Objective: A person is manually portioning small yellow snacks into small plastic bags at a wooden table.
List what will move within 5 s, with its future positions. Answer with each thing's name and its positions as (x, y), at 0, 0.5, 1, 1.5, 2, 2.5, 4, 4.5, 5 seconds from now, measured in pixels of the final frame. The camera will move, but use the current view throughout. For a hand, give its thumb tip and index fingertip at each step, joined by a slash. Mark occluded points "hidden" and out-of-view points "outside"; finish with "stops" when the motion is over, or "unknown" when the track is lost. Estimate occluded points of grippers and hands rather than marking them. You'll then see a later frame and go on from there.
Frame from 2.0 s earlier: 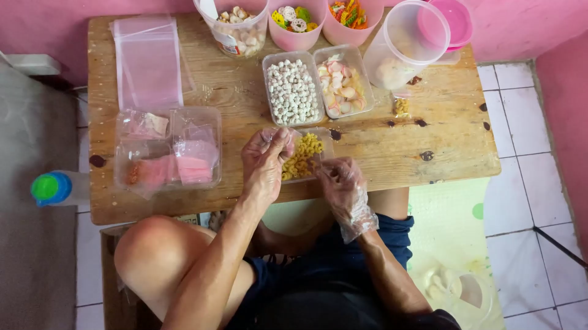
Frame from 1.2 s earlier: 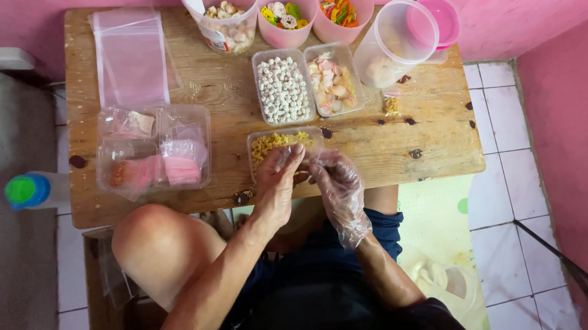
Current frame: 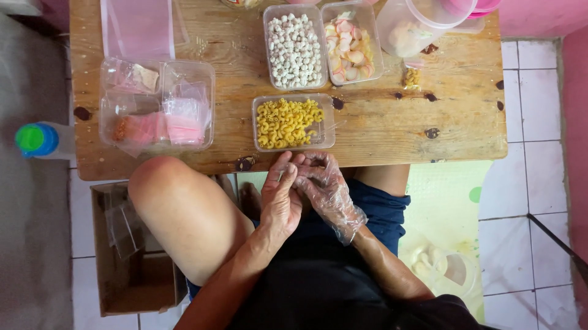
clear tray of yellow macaroni snacks: (293, 122) (293, 122) (295, 125) (299, 132) (300, 132) (299, 138) stops
small clear zip bag: (296, 169) (290, 167) (267, 165) (266, 162) (259, 161) (254, 158) (279, 142) (280, 143) (290, 147)
left hand: (294, 167)/(289, 154) (286, 166)/(281, 153) (270, 162)/(256, 147) (264, 156)/(255, 147) (255, 155)/(246, 142) (262, 148)/(251, 142) (289, 129)/(278, 122) (290, 131)/(280, 122) (299, 133)/(293, 130)
right hand: (294, 179)/(293, 170) (291, 177)/(289, 171) (303, 162)/(303, 151) (344, 134)/(344, 128) (332, 139)/(333, 136) (333, 143)/(333, 138) (348, 138)/(347, 132) (355, 137)/(353, 133) (336, 131)/(337, 125)

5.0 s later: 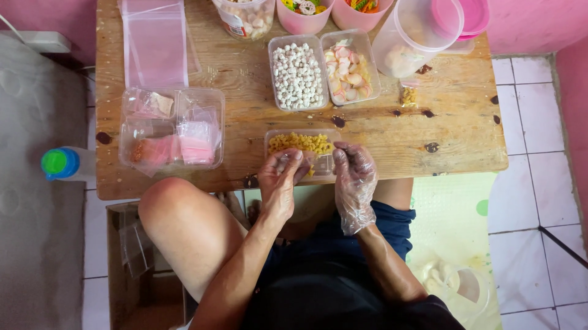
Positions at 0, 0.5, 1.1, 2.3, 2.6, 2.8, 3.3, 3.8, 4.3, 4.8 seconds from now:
clear plastic spoon: (323, 155) (319, 160) (328, 162) (342, 146) (339, 148) (337, 152) (330, 162) (342, 146) (333, 155) (325, 162)
left hand: (302, 150)/(297, 148) (310, 156)/(300, 157) (297, 148)/(286, 150) (302, 150)/(293, 152) (300, 148)/(290, 149) (298, 149)/(288, 149) (296, 147)/(285, 148) (301, 149)/(292, 149) (290, 149)/(289, 149) (284, 148)/(283, 147)
right hand: (336, 147)/(337, 141) (329, 152)/(327, 148) (340, 153)/(340, 150) (357, 140)/(361, 134) (355, 142)/(356, 136) (351, 145)/(351, 139) (340, 153)/(341, 148) (356, 139)/(359, 133) (359, 152)/(367, 153) (333, 154)/(335, 149)

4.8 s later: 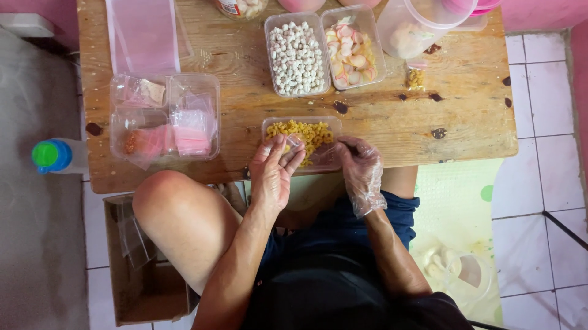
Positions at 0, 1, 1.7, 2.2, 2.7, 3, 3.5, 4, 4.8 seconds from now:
clear plastic spoon: (327, 151) (320, 151) (336, 145) (338, 146) (343, 145) (349, 139) (346, 139) (338, 146) (340, 141)
left hand: (283, 138)/(282, 136) (293, 139)/(293, 146) (283, 139)/(283, 135) (288, 138)/(285, 136) (290, 140)/(287, 137) (295, 141)/(291, 138) stops
right hand: (335, 143)/(337, 138) (323, 149)/(327, 146) (347, 139)/(349, 136) (355, 136)/(354, 135) (365, 138)/(363, 135) (367, 130)/(370, 125) (362, 134)/(364, 130) (356, 138)/(352, 136) (358, 133)/(360, 129)

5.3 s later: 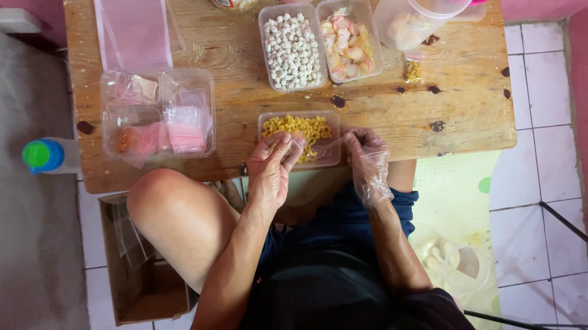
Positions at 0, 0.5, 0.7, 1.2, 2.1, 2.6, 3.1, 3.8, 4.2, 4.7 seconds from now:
clear plastic spoon: (331, 145) (329, 138) (341, 132) (330, 144) (327, 146) (330, 145) (335, 143) (336, 136) (331, 138) (343, 133)
right hand: (347, 135)/(345, 134) (346, 126)/(348, 122) (360, 122)/(359, 118) (339, 137)/(339, 134) (338, 136)/(338, 132) (342, 139)/(344, 139) (356, 131)/(354, 126) (355, 129)/(357, 126) (348, 130)/(346, 129) (359, 122)/(361, 119)

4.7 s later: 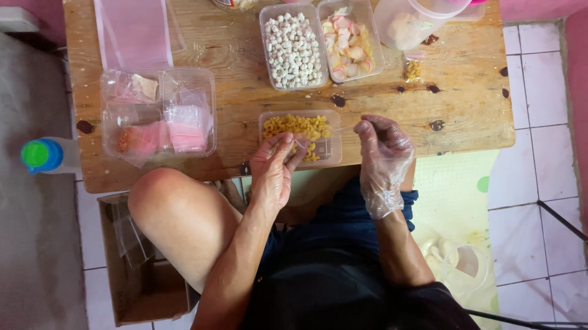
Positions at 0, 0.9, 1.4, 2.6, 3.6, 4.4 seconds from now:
clear plastic spoon: (344, 131) (329, 142) (328, 144) (336, 137) (331, 138) (328, 139)
right hand: (360, 120)/(362, 117) (342, 132)/(342, 131) (344, 130)/(343, 130) (361, 126)/(361, 124) (349, 130)/(349, 127) (343, 131)/(343, 130)

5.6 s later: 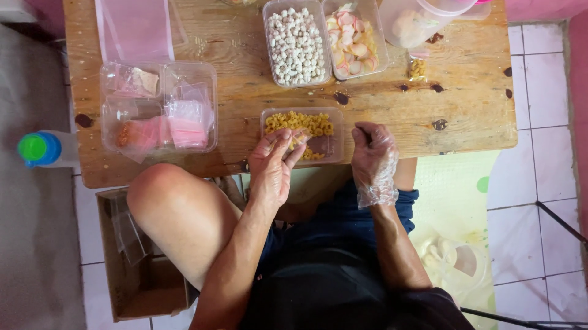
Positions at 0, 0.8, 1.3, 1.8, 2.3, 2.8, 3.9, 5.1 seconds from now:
right hand: (355, 130)/(357, 126) (359, 128)/(357, 124) (343, 125)/(344, 122) (363, 124)/(361, 127) (350, 131)/(348, 131) (361, 129)/(358, 127) (346, 134)/(346, 132) (343, 133)/(343, 132)

